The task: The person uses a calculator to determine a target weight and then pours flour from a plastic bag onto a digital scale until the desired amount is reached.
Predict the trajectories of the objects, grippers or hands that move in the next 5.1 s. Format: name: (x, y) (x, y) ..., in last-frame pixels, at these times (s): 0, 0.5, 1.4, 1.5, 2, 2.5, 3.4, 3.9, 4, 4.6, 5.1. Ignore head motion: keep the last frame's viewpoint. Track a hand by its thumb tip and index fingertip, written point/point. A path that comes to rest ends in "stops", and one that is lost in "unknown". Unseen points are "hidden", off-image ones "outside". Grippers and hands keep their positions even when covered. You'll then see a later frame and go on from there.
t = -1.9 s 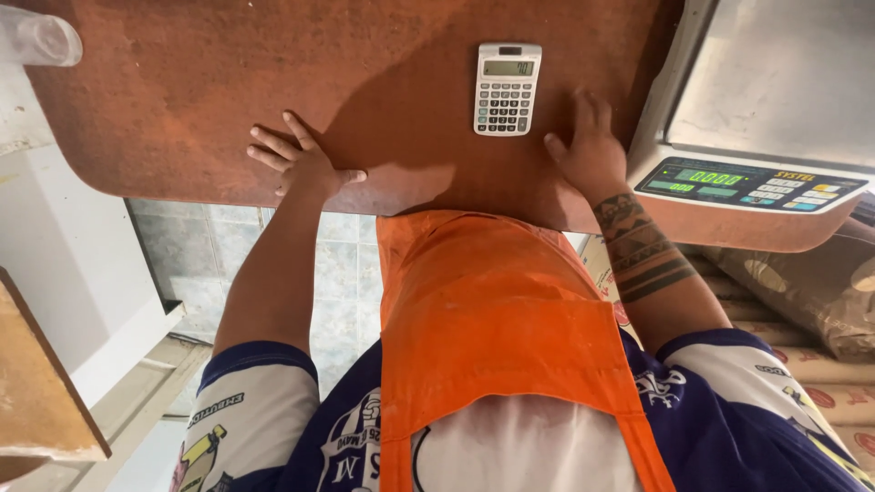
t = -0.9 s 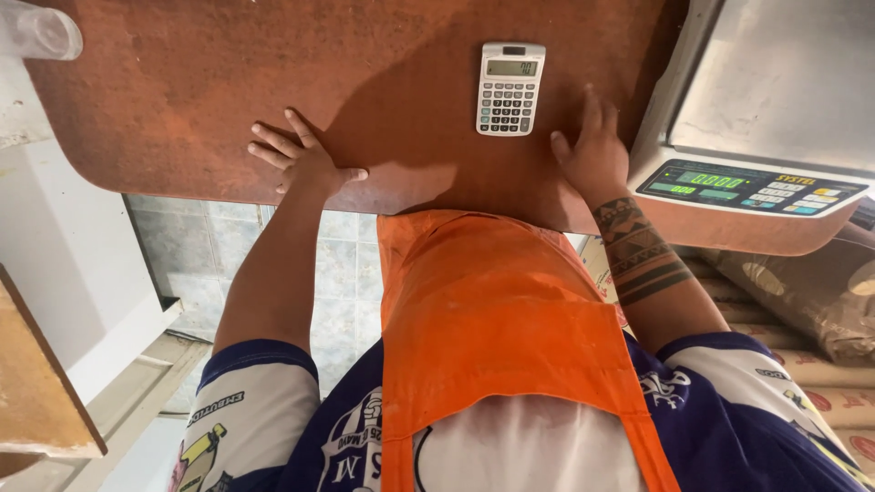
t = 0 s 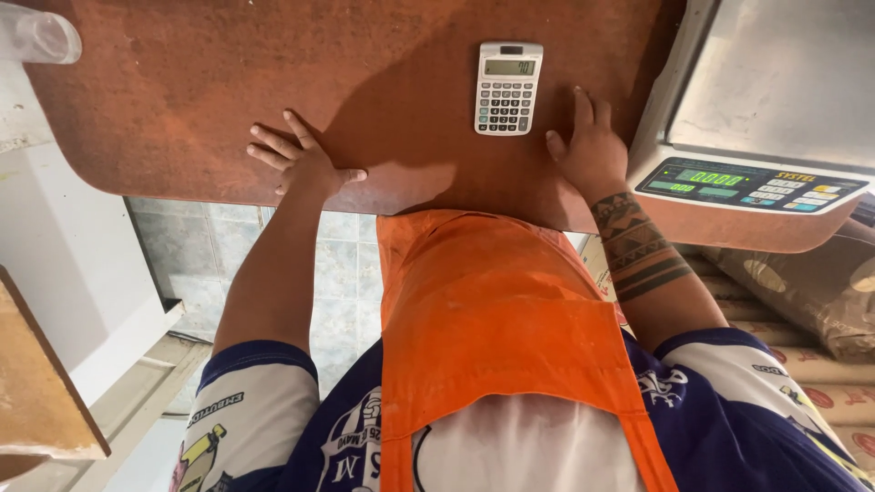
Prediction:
right hand: (552, 135)/(580, 90) (561, 131)/(595, 82) (550, 131)/(583, 83) (545, 140)/(574, 96) (535, 139)/(561, 92) (498, 175)/(502, 127) (497, 172)/(499, 127) (516, 177)/(529, 136) (517, 174)/(529, 131) (515, 164)/(532, 122) (533, 156)/(558, 118)

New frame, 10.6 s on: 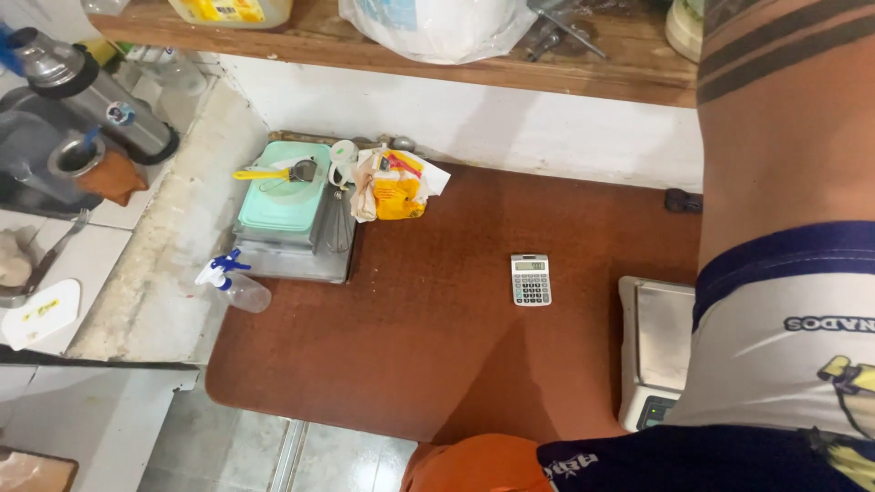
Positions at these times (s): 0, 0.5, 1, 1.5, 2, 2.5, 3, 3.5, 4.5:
white plastic flour bag with blue print: hidden hidden (722, 356) (720, 341) (731, 335) (728, 353) (729, 350) (737, 352) (739, 346)

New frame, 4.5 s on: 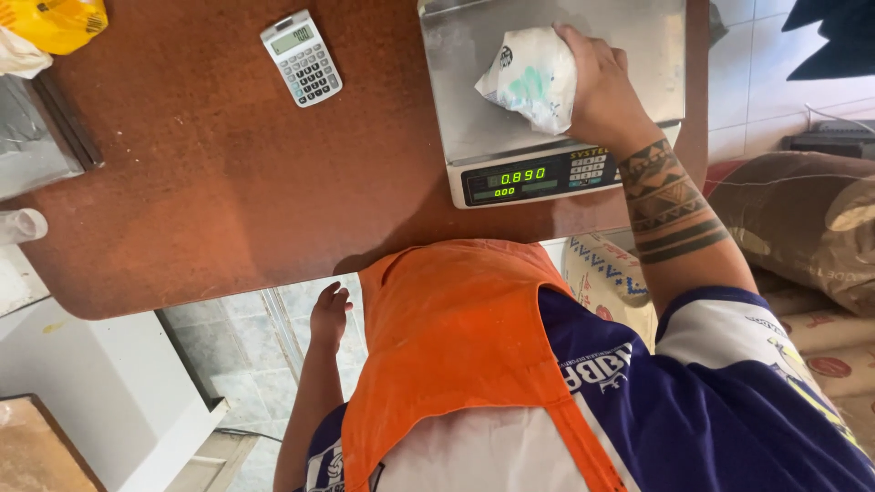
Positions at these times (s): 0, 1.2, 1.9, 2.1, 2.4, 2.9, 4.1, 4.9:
white plastic flour bag with blue print: (532, 78) (526, 168) (563, 133) (564, 130) (572, 123) (579, 133) (584, 141) (588, 141)
left hand: (342, 292)/(340, 284) (521, 224)/(505, 169) (559, 139)/(549, 153) (562, 134)/(554, 146) (585, 129)/(568, 135) (538, 170)/(537, 149) (374, 259)/(322, 231) (373, 259)/(320, 231)
right hand: (531, 121)/(566, 23) (530, 185)/(546, 101) (591, 93)/(581, 120) (589, 92)/(577, 121) (577, 105)/(574, 118) (578, 131)/(586, 121) (603, 127)/(601, 131) (608, 130)/(608, 131)

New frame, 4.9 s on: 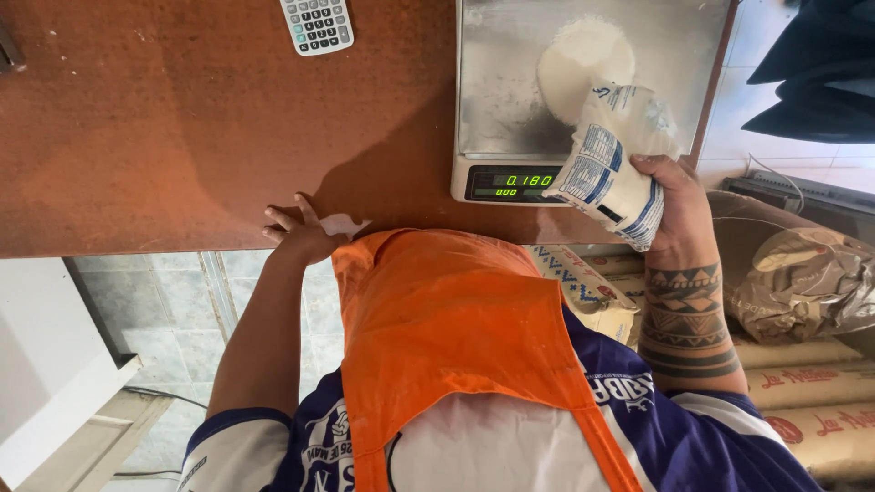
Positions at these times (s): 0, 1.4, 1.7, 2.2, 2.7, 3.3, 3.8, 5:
white plastic flour bag with blue print: (617, 163) (620, 162) (625, 161) (632, 156) (633, 155) (609, 169) (636, 152) (641, 152)
right hand: (631, 154)/(627, 154) (635, 161)/(635, 160) (639, 160)/(641, 162) (650, 159)/(650, 149) (653, 158)/(649, 141) (626, 167)/(626, 156) (656, 155)/(653, 129) (665, 155)/(667, 129)

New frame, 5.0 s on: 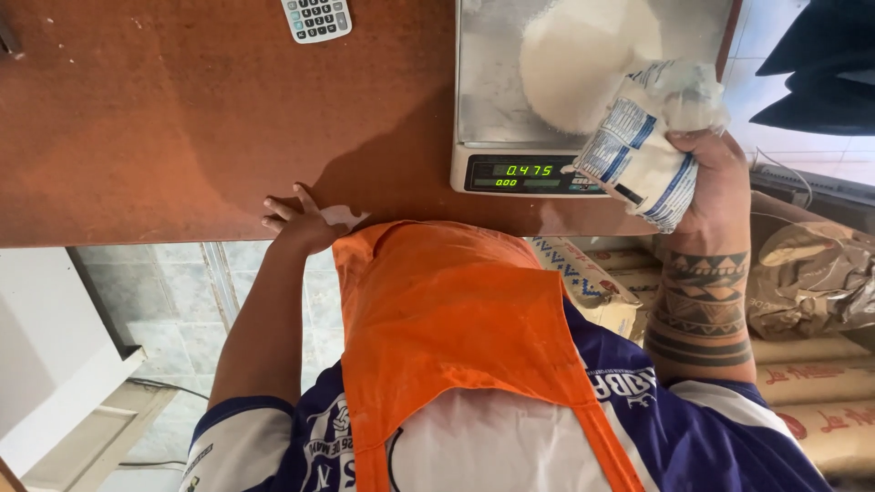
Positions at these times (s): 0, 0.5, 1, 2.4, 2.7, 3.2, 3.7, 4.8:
white plastic flour bag with blue print: (648, 141) (626, 148) (640, 143) (621, 132) (629, 129) (626, 135) (640, 141) (694, 132)
left hand: (347, 225)/(293, 185) (348, 226)/(293, 185) (347, 224)/(294, 184) (578, 141)/(588, 154) (583, 143)/(594, 156) (585, 151)/(600, 171) (608, 182)/(616, 180) (667, 211)/(665, 153)
right hand: (672, 143)/(675, 117) (644, 146)/(637, 116) (659, 145)/(655, 106) (636, 128)/(628, 111) (649, 125)/(644, 106) (647, 126)/(635, 102) (668, 142)/(657, 120) (711, 132)/(697, 98)

